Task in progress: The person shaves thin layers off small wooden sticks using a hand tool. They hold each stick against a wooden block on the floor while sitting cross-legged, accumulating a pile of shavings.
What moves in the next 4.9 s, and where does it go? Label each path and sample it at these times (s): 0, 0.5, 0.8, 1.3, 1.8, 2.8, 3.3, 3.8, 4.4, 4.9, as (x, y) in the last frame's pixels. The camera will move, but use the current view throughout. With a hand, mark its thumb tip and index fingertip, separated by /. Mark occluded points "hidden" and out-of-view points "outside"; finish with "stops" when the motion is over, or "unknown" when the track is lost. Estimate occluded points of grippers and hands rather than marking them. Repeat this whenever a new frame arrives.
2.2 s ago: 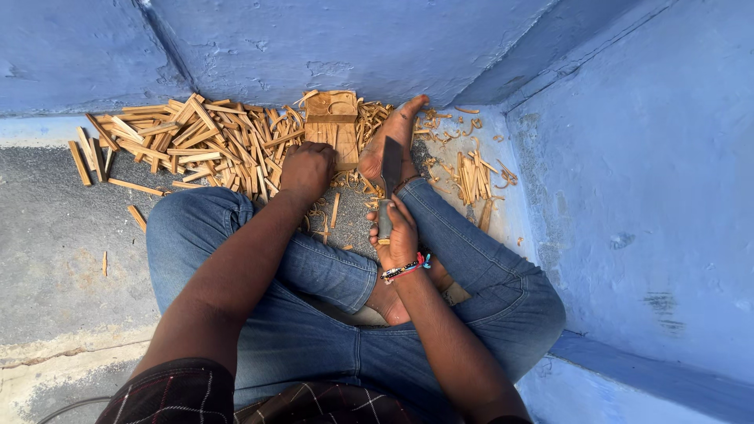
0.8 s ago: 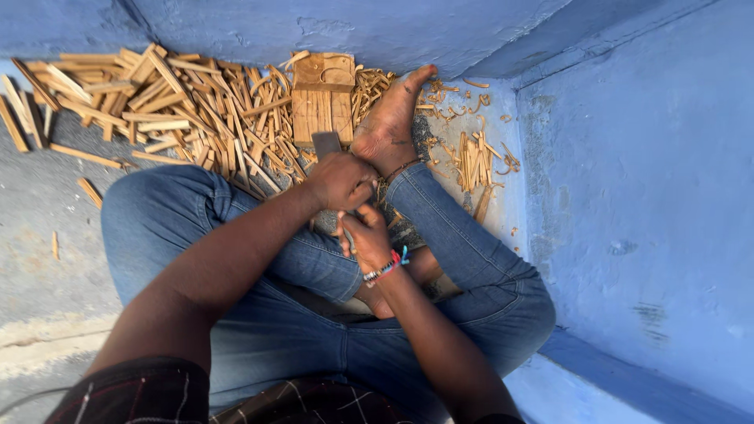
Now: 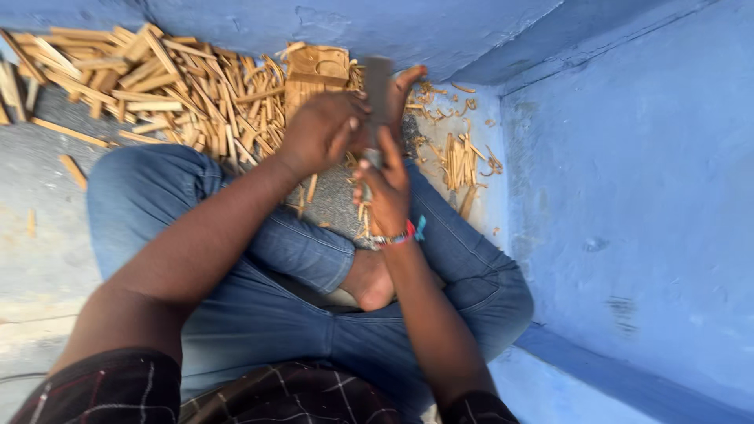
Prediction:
wide-bladed chisel with grey handle: (375, 132) (360, 165) (354, 171) (349, 178) (331, 178) (326, 145) (323, 137) (325, 149) (327, 137) (386, 120)
left hand: (352, 123)/(359, 118) (315, 128)/(328, 111) (312, 130)/(315, 126) (333, 141)/(340, 119) (366, 185)/(357, 184) (359, 149)/(351, 149) (359, 140)/(353, 140) (359, 151)/(363, 150) (314, 96)/(313, 103) (312, 127)/(323, 105)
right hand: (361, 169)/(382, 135) (353, 194)/(366, 164) (347, 196)/(359, 167) (341, 205)/(354, 173) (324, 210)/(328, 208) (321, 173)/(322, 171) (322, 167)/(325, 169) (320, 176)/(323, 177) (328, 153)/(330, 131) (374, 141)/(393, 114)

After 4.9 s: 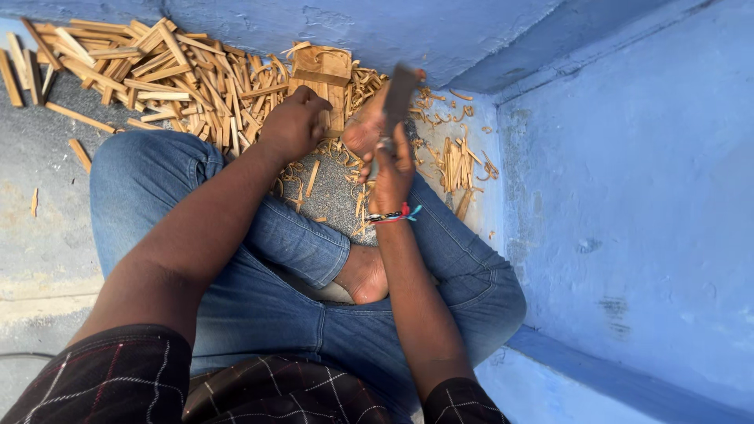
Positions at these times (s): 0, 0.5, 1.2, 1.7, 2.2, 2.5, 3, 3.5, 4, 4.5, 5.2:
wide-bladed chisel with grey handle: (389, 127) (360, 142) (351, 158) (347, 160) (332, 181) (332, 177) (329, 135) (335, 153) (330, 147) (329, 137) (382, 148)
left hand: (316, 129)/(328, 108) (325, 141)/(330, 123) (317, 123)/(318, 116) (328, 125)/(333, 113) (372, 179)/(364, 181) (372, 171)/(366, 175) (364, 126)/(356, 133) (372, 151)/(360, 154) (371, 140)/(367, 143) (358, 128)/(354, 129) (314, 129)/(328, 115)
right hand: (377, 146)/(396, 122) (352, 161)/(366, 139) (345, 177)/(354, 153) (336, 187)/(353, 159) (327, 210)/(332, 200) (328, 206)/(331, 203) (326, 160)/(327, 157) (329, 184)/(333, 175) (332, 175)/(331, 173) (329, 165)/(327, 149) (374, 165)/(386, 145)

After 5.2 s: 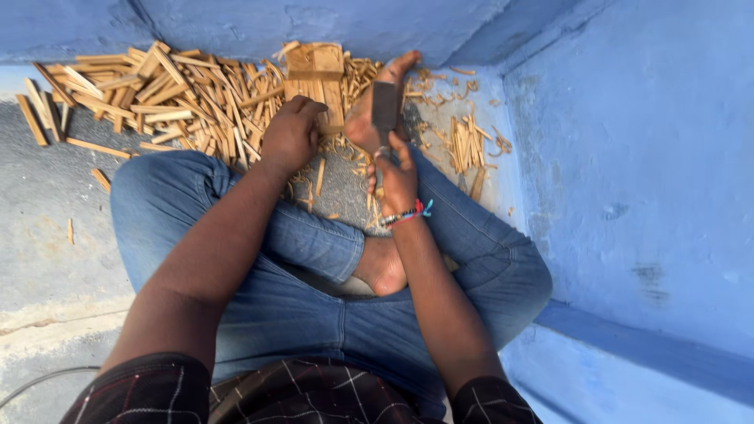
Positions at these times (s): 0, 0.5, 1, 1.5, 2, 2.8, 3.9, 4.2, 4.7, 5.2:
wide-bladed chisel with grey handle: (383, 137) (357, 164) (344, 160) (343, 158) (329, 139) (404, 114) (416, 125) (414, 126) (413, 123) (354, 163)
small thin wooden stick: (320, 99) (321, 97) (321, 94) (322, 95) (323, 101) (325, 112) (337, 118) (327, 124) (326, 95) (327, 92)
left hand: (311, 126)/(323, 110) (310, 122)/(324, 108) (312, 120)/(322, 107) (315, 117)/(324, 102) (311, 110)/(319, 93) (310, 107)/(318, 94) (323, 114)/(337, 108) (318, 114)/(332, 109) (315, 126)/(327, 108) (317, 118)/(328, 103)
right hand: (376, 155)/(388, 133) (355, 186)/(360, 167) (351, 178)/(349, 163) (350, 174)/(347, 161) (332, 154)/(331, 142) (392, 141)/(403, 124) (413, 143)/(414, 134) (411, 145)/(414, 134) (406, 145)/(414, 130) (355, 192)/(359, 168)

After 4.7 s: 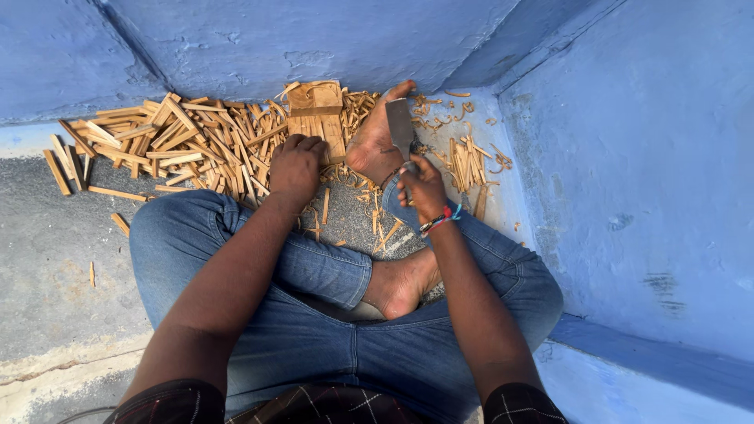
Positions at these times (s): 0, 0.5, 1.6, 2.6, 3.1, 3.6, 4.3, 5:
wide-bladed chisel with grey handle: (405, 151) (352, 193) (338, 184) (335, 164) (409, 136) (407, 138) (404, 142) (401, 139)
small thin wooden stick: (322, 133) (321, 130) hidden hidden (326, 153) (337, 128) (343, 159) (294, 134)
left hand: (313, 162)/(323, 144) (314, 155)/(324, 140) (316, 150)/(322, 135) (318, 187)/(324, 148) (312, 159)/(315, 151) (329, 141)/(332, 122) (336, 144)/(339, 137) (315, 154)/(305, 153)
right hand: (401, 172)/(407, 158) (356, 221)/(358, 198) (342, 201)/(341, 185) (336, 166)/(333, 160) (401, 152)/(407, 138) (399, 158)/(408, 144) (399, 156)/(404, 143) (394, 155)/(401, 142)

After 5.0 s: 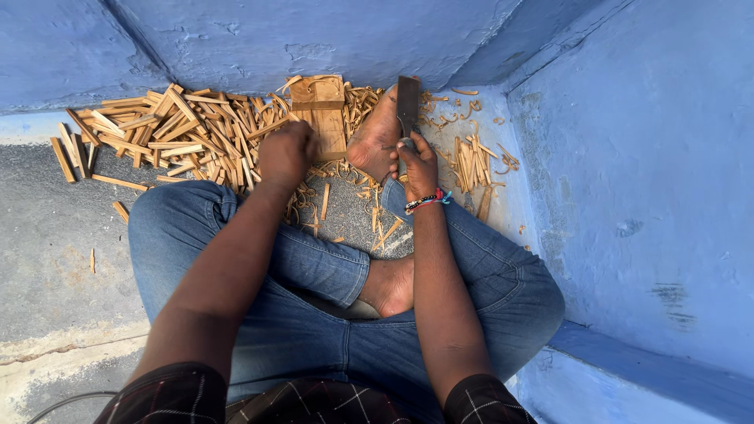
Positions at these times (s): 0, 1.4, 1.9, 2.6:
wide-bladed chisel with grey handle: (406, 128) (338, 182) (337, 180) (337, 163)
small thin wooden stick: (296, 119) (327, 122) (329, 121) hidden
left hand: (316, 141)/(307, 140) (320, 146)/(329, 131) stops
right hand: (399, 145)/(407, 132) (341, 200)/(343, 181) (341, 193)/(342, 174) (339, 182)/(341, 164)

